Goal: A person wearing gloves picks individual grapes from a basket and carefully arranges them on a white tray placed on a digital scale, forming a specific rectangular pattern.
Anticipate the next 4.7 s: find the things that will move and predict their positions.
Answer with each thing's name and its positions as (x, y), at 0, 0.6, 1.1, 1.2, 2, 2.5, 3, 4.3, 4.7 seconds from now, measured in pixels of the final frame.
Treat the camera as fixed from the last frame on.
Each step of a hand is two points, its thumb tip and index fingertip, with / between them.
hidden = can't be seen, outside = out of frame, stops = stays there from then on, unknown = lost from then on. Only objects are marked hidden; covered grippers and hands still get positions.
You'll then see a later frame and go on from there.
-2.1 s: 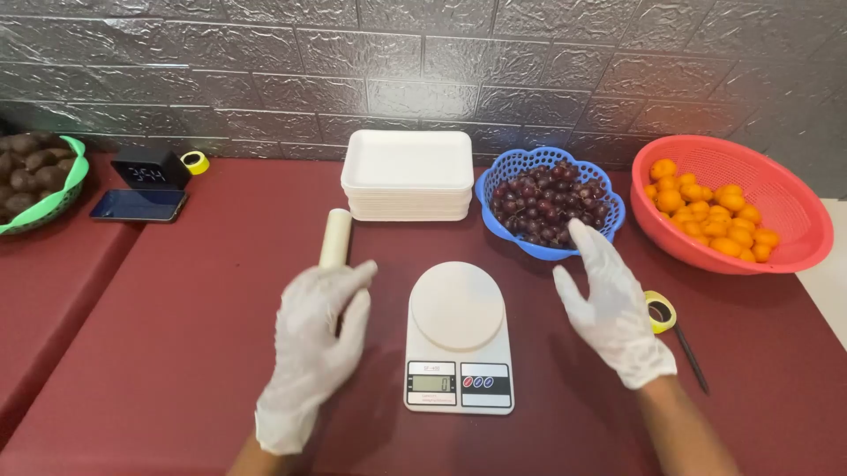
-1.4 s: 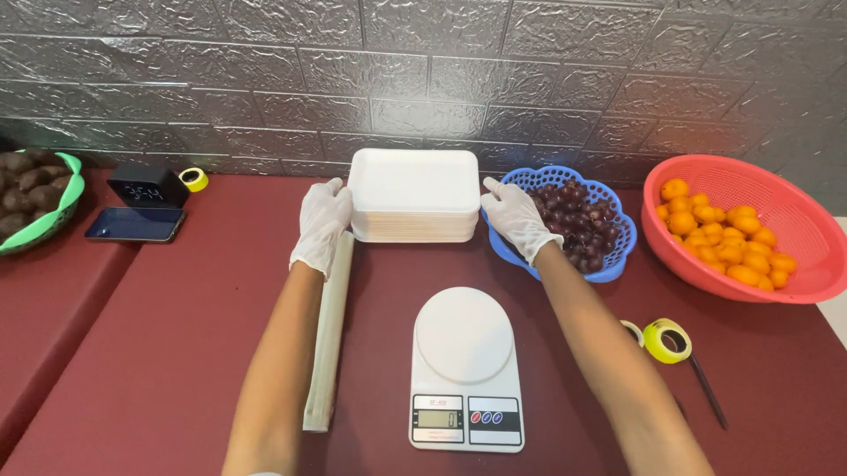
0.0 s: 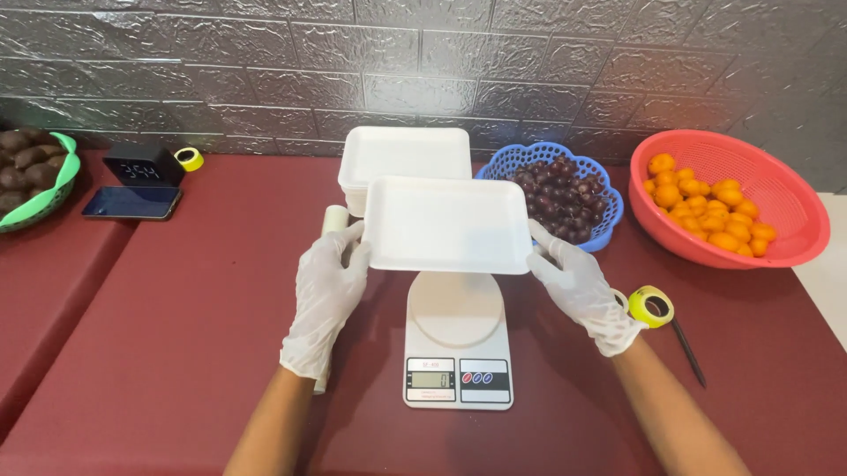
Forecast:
white foam tray: (447, 226) (451, 284) (452, 297) stops
left hand: (369, 248)/(365, 226) (374, 311)/(370, 287) (374, 317)/(371, 296) (374, 317)/(372, 296) (380, 320)/(380, 308) (363, 328)/(355, 302) (359, 340)/(355, 313) stops
right hand: (526, 258)/(528, 225) (527, 315)/(527, 280) (531, 331)/(524, 290) (530, 330)/(523, 292) (533, 332)/(526, 294) (549, 342)/(578, 297) (504, 394)/(520, 347) (490, 398)/(485, 375) (486, 400)/(485, 377)

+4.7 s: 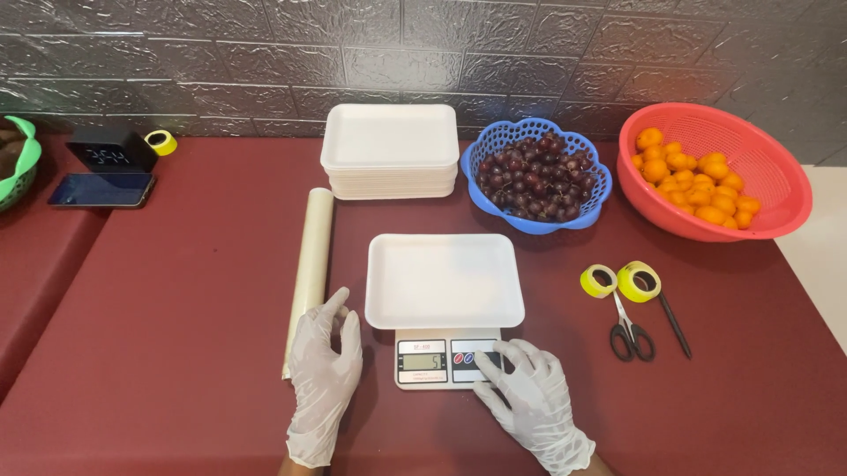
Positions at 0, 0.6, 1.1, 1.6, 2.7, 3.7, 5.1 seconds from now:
left hand: (348, 319)/(344, 293) (351, 318)/(347, 290) (354, 315)/(350, 287) (353, 315)/(351, 287) (352, 316)/(347, 288) (450, 197)/(443, 186) (410, 246)/(407, 227)
right hand: (480, 381)/(479, 357) (477, 382)/(479, 358) (484, 382)/(485, 346) (487, 379)/(487, 344) (499, 373)/(499, 340) (507, 178)/(509, 170) (436, 236)/(441, 231)

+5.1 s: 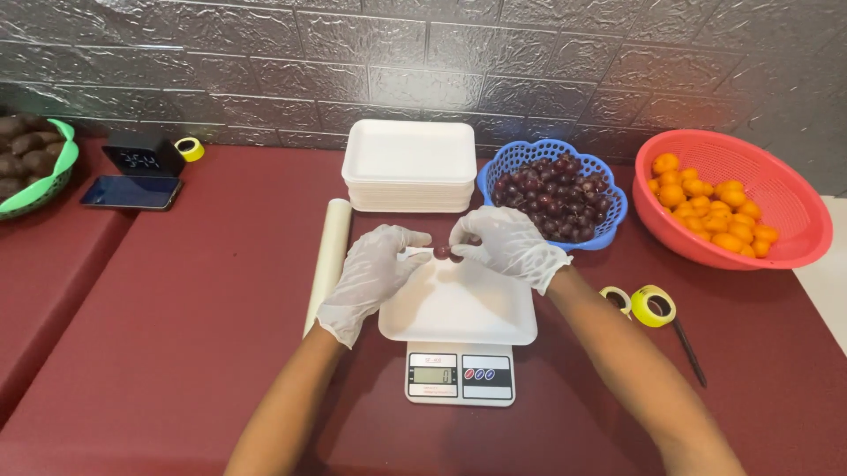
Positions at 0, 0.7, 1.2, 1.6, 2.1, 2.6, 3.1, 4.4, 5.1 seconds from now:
pair of dark red grapes: (447, 254) (420, 268) stops
left hand: (428, 259)/(426, 241) (408, 272)/(416, 261) (401, 269)/(405, 260) (403, 267)/(404, 259) (404, 271)/(405, 260) (423, 259)/(426, 253) (406, 270)/(410, 259) (400, 276)/(408, 261) (405, 278)/(413, 261)
right hand: (454, 251)/(459, 246) (422, 266)/(425, 257) (417, 265)/(419, 254) (416, 263)/(418, 251) (418, 263)/(419, 253) (439, 266)/(438, 252) (437, 281)/(430, 262) (422, 272)/(412, 254) (425, 274)/(415, 254)

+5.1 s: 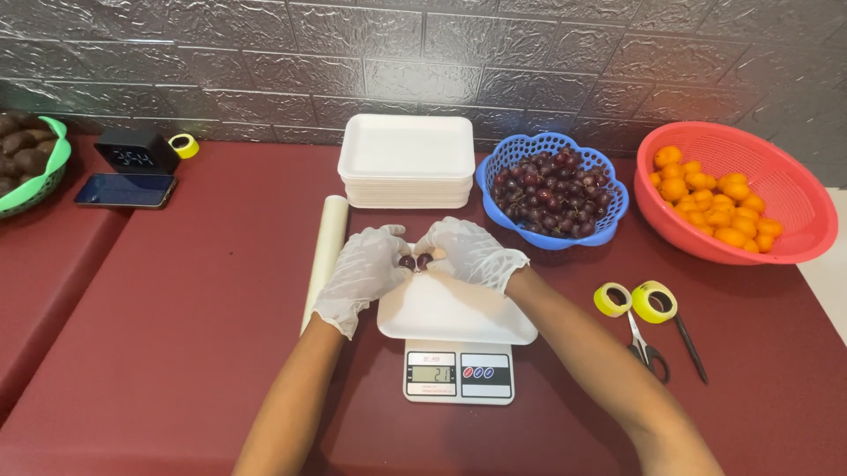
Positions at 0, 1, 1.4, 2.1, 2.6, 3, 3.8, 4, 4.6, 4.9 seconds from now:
left hand: (403, 275)/(411, 258) (404, 265)/(411, 253) (399, 269)/(405, 251) (490, 216)/(489, 201) (528, 193)/(531, 186) (528, 192)/(532, 185) (517, 192)/(521, 183) stops
right hand: (422, 271)/(413, 250) (423, 272)/(407, 249) (429, 271)/(413, 248) (552, 182)/(551, 165) (542, 205)/(545, 185) (544, 190)/(545, 172) (524, 205)/(524, 198) (519, 205)/(522, 198) (524, 193)/(531, 188) (524, 200)/(529, 197)

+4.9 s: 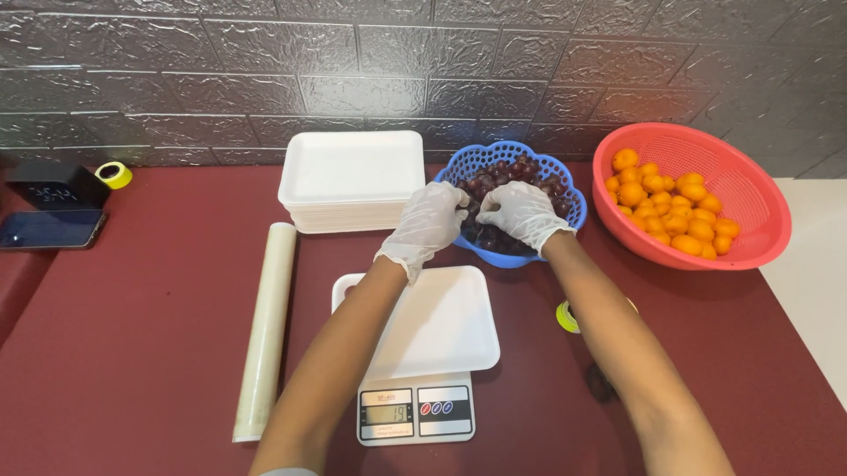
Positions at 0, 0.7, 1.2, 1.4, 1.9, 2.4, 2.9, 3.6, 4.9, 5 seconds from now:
pair of dark grapes with stem: hidden hidden (429, 267) (406, 286) (400, 291) (398, 290) (404, 296) stops
left hand: (464, 215)/(467, 204) (441, 205)/(443, 192) (399, 269)/(398, 252) (379, 291)/(383, 274) (381, 301)/(385, 287) (379, 304)/(380, 292) (379, 300)/(380, 291) (388, 301)/(388, 283) (384, 300)/(388, 277) (382, 299)/(387, 275)
right hand: (479, 219)/(484, 214) (473, 223)/(482, 219) (425, 264)/(423, 255) (407, 284)/(405, 275) (397, 297)/(399, 280) (391, 313)/(387, 283) (429, 279)/(414, 255) (411, 310)/(397, 278) (401, 301)/(379, 279) (412, 296)/(390, 273)

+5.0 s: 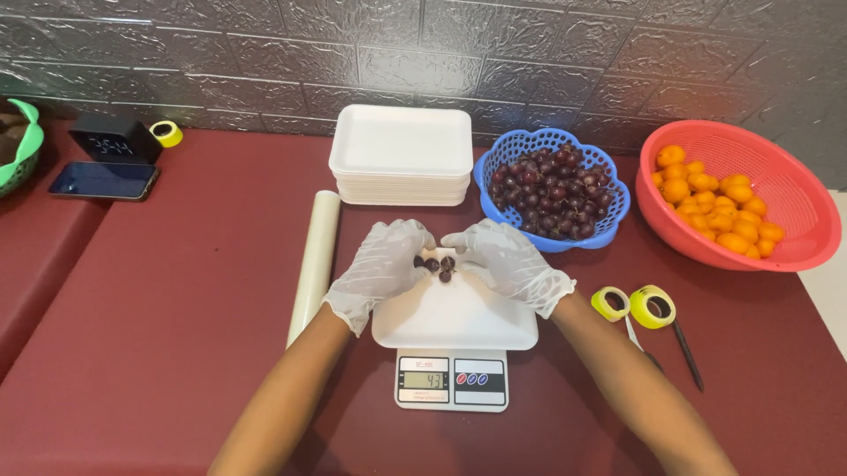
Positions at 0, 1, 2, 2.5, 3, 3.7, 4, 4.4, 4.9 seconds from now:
small cluster of red grapes: hidden hidden hidden hidden hidden hidden hidden (515, 190) (484, 262)
left hand: (426, 270)/(432, 248) (429, 248)/(426, 234) (434, 245)/(437, 232) (513, 178)/(514, 175) (520, 181)/(522, 177) (517, 182)/(520, 177) (509, 180)/(511, 174) (499, 192)/(504, 174) (471, 265)/(477, 253)
right hand: (459, 268)/(440, 243) (510, 255)/(501, 232) (518, 247)/(508, 227) (574, 164)/(572, 144) (547, 175)/(547, 169) (533, 176)/(538, 172) (541, 162)/(548, 166) (525, 194)/(529, 190) (480, 260)/(481, 247)

